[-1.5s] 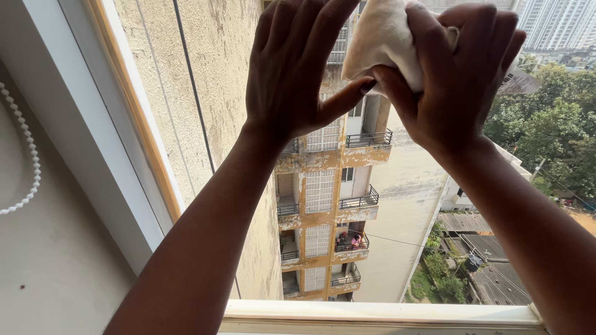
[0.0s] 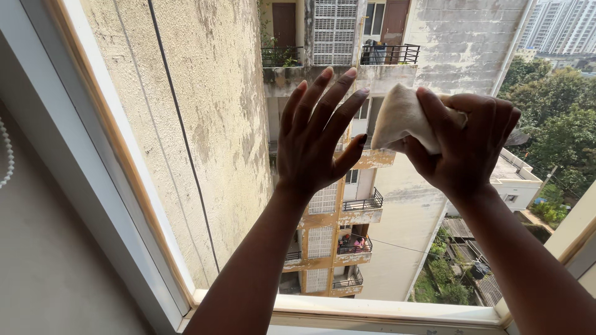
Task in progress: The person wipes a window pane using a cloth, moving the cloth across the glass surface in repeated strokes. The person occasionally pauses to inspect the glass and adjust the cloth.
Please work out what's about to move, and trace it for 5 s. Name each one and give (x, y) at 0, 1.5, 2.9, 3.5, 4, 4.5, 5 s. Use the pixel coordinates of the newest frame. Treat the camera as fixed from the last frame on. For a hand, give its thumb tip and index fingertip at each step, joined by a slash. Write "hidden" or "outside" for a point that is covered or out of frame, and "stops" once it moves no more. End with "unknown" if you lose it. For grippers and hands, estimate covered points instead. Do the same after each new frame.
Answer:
cream cleaning cloth: (413, 119) (423, 117) (483, 101) (455, 118) (412, 145) (417, 125) (306, 87)
left hand: (364, 131)/(361, 90) (379, 143)/(374, 101) (383, 152)/(375, 104) (386, 160)/(378, 105) (388, 161)/(380, 105) (388, 172)/(380, 114) (375, 160)/(368, 108)
right hand: (397, 137)/(418, 94) (429, 131)/(446, 98) (479, 124)/(507, 88) (450, 136)/(472, 104) (416, 154)/(435, 128) (418, 141)/(442, 105) (323, 101)/(330, 67)

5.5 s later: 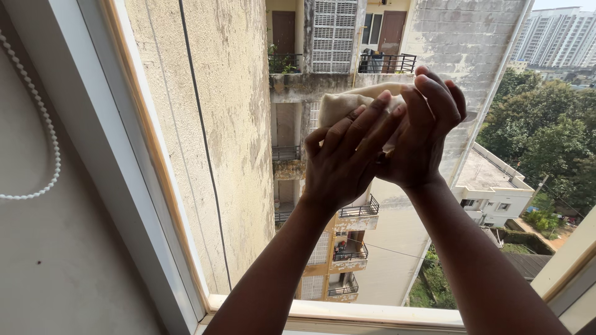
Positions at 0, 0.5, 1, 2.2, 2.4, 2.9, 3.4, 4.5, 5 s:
cream cleaning cloth: (359, 108) (351, 122) (364, 85) (294, 107) (293, 128) (281, 89) (256, 83) (236, 129) (235, 88)
left hand: (390, 145)/(399, 113) (370, 165)/(355, 113) (358, 115)/(368, 84) (292, 131)/(279, 102) (295, 150)/(277, 123) (293, 107)/(286, 78) (268, 87)/(248, 60) (254, 125)/(235, 112) (245, 81)/(216, 58)
right hand: (361, 129)/(398, 84) (355, 143)/(366, 109) (364, 136)/(383, 92) (344, 146)/(343, 102) (344, 144)/(346, 104) (346, 141)/(349, 105) (347, 139)/(350, 106) (359, 129)/(353, 107) (358, 128)/(353, 106)

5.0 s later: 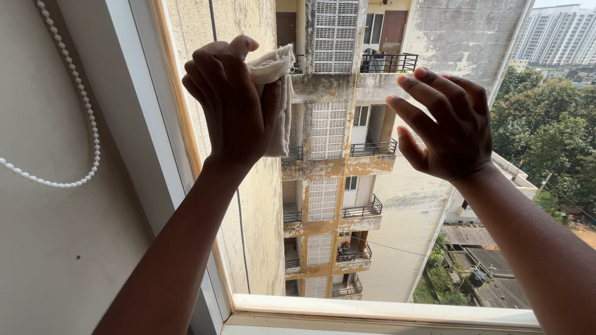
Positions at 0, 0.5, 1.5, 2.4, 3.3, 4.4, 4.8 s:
cream cleaning cloth: (270, 84) (274, 104) (317, 127) (335, 147) (385, 110) (371, 92) (401, 103)
left hand: (280, 76)/(252, 51) (287, 136)/(279, 97) (319, 147)/(329, 121) (336, 166)/(355, 132) (402, 145)/(403, 49) (382, 136)/(382, 32) (397, 112)/(389, 37)
right hand: (397, 122)/(391, 100) (397, 124)/(390, 98) (399, 120)/(394, 99) (404, 123)/(397, 101) (393, 133)/(377, 115) (345, 130)/(375, 117) (392, 120)/(423, 110)

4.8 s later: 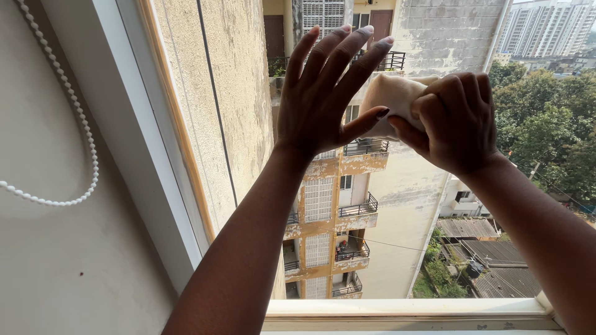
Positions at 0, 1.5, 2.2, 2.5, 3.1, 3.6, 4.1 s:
cream cleaning cloth: (396, 102) (469, 98) (470, 115) (490, 82) (552, 58) (501, 114) (547, 141)
left hand: (393, 111)/(382, 39) (375, 93)/(385, 41) (370, 92)/(383, 46) (370, 91)/(382, 44) (369, 91)/(378, 45) (441, 71)/(434, 22) (502, 103)/(519, 62)
right hand: (388, 119)/(418, 108) (463, 113)/(480, 74) (448, 136)/(480, 86) (461, 106)/(510, 58) (519, 79)/(578, 37) (480, 138)/(511, 86) (515, 151)/(569, 114)

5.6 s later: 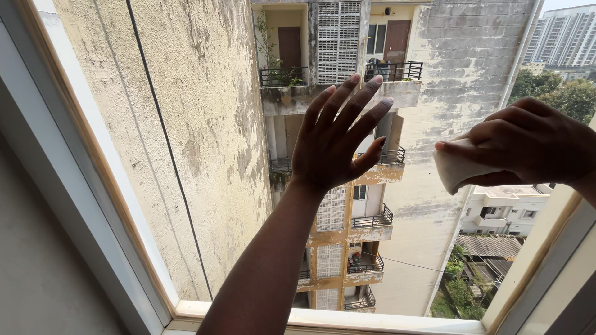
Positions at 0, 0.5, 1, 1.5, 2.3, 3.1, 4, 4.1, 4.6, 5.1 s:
cream cleaning cloth: (462, 162) (532, 126) (540, 126) (512, 161) (526, 145) (553, 94) (561, 72) (546, 76) (562, 68) (563, 66)
right hand: (476, 184)/(443, 149) (506, 148)/(541, 93) (508, 154)/(540, 105) (510, 178)/(514, 153) (501, 158)/(527, 113) (513, 140)/(531, 91) (522, 100)/(563, 54) (518, 111)/(554, 66) (524, 99)/(559, 62) (551, 83)/(544, 82)

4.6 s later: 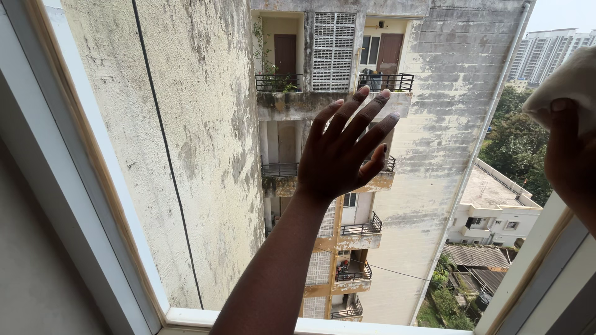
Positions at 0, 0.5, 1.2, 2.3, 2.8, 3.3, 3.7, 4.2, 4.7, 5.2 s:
cream cleaning cloth: (566, 88) (564, 86) (557, 76) hidden (547, 68) (581, 35) (437, 134) (471, 80) (393, 92) (379, 95)
left hand: (383, 141)/(391, 114) (383, 141)/(391, 114) (383, 141)/(390, 114) (383, 140)/(391, 114) (383, 139)/(391, 111) (384, 141)/(392, 112) (391, 144)/(389, 102) (396, 146)/(388, 102) (393, 141)/(388, 99) (397, 149)/(382, 96)
right hand: (529, 117)/(564, 82) (552, 102)/(545, 101) (512, 96)/(553, 59) unknown

